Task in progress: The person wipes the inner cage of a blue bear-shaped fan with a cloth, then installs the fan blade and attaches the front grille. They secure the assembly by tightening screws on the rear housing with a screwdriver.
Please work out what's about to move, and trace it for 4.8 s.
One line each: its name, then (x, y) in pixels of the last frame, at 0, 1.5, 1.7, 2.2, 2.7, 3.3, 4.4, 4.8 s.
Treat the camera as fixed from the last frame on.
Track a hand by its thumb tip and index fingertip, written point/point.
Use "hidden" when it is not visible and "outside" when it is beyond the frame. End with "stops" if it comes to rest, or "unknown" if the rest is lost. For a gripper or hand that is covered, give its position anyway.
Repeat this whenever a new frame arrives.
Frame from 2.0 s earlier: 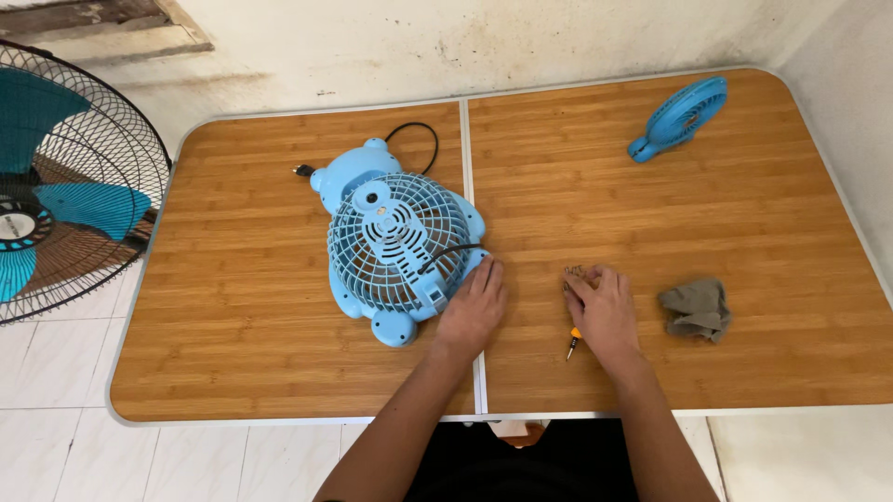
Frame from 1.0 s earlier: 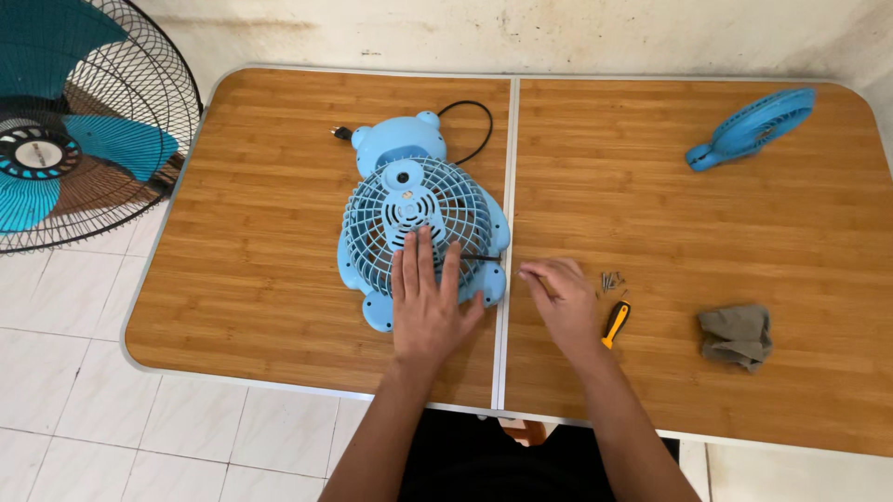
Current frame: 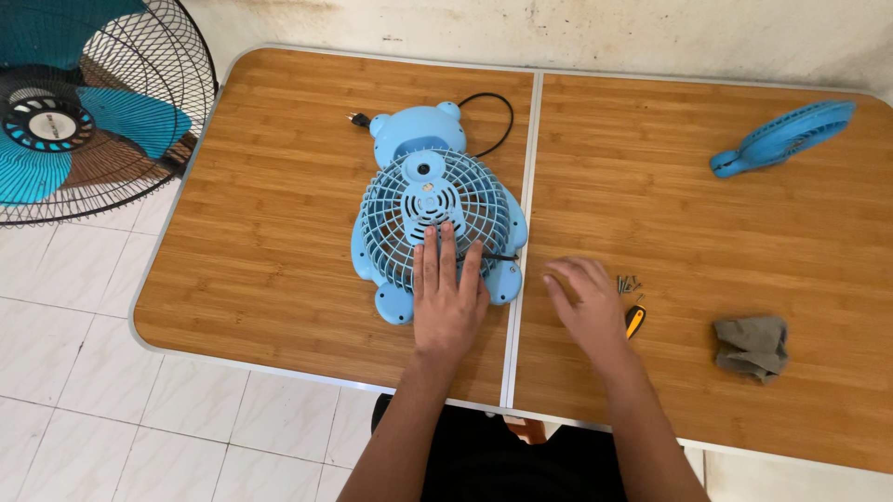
yellow and black screwdriver: (633, 322) (556, 247) (563, 242) (553, 243) (555, 244) (550, 245) (529, 256) (536, 254)
left hand: (474, 276)/(475, 241) (511, 324)/(513, 288) (511, 325)/(514, 288) (510, 326)/(512, 287) (507, 325)/(512, 288) (505, 327)/(511, 286) (507, 325)/(512, 287) (510, 340)/(513, 325)
right hand: (545, 281)/(548, 266) (537, 262)/(565, 224) (543, 258)/(572, 216) (531, 258)/(555, 225) (531, 259)/(559, 231) (526, 258)/(556, 233) (515, 265)/(521, 229) (527, 260)/(536, 218)

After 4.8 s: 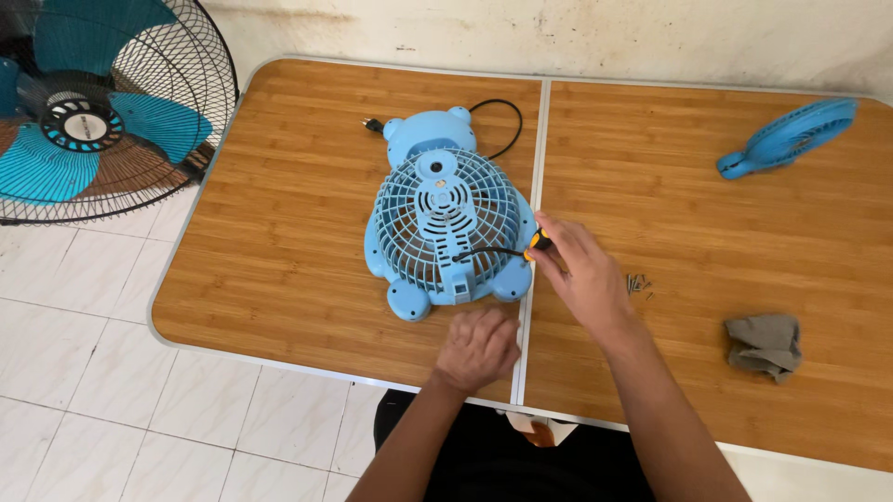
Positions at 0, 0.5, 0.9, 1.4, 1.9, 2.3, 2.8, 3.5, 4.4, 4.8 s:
yellow and black screwdriver: (537, 244) (524, 248) (527, 242) (528, 241) (532, 242) (526, 238) (528, 240) (532, 239) (514, 241) (518, 244)
left hand: (511, 334)/(515, 317) (433, 305)/(386, 273) stops
right hand: (529, 251)/(537, 210) (514, 259)/(512, 222) (526, 254)/(523, 214) (517, 251)/(521, 210) (515, 248)/(520, 213) (520, 249)/(518, 214) (526, 245)/(526, 195) (520, 246)/(528, 218) (511, 252)/(502, 214) (521, 247)/(513, 198)

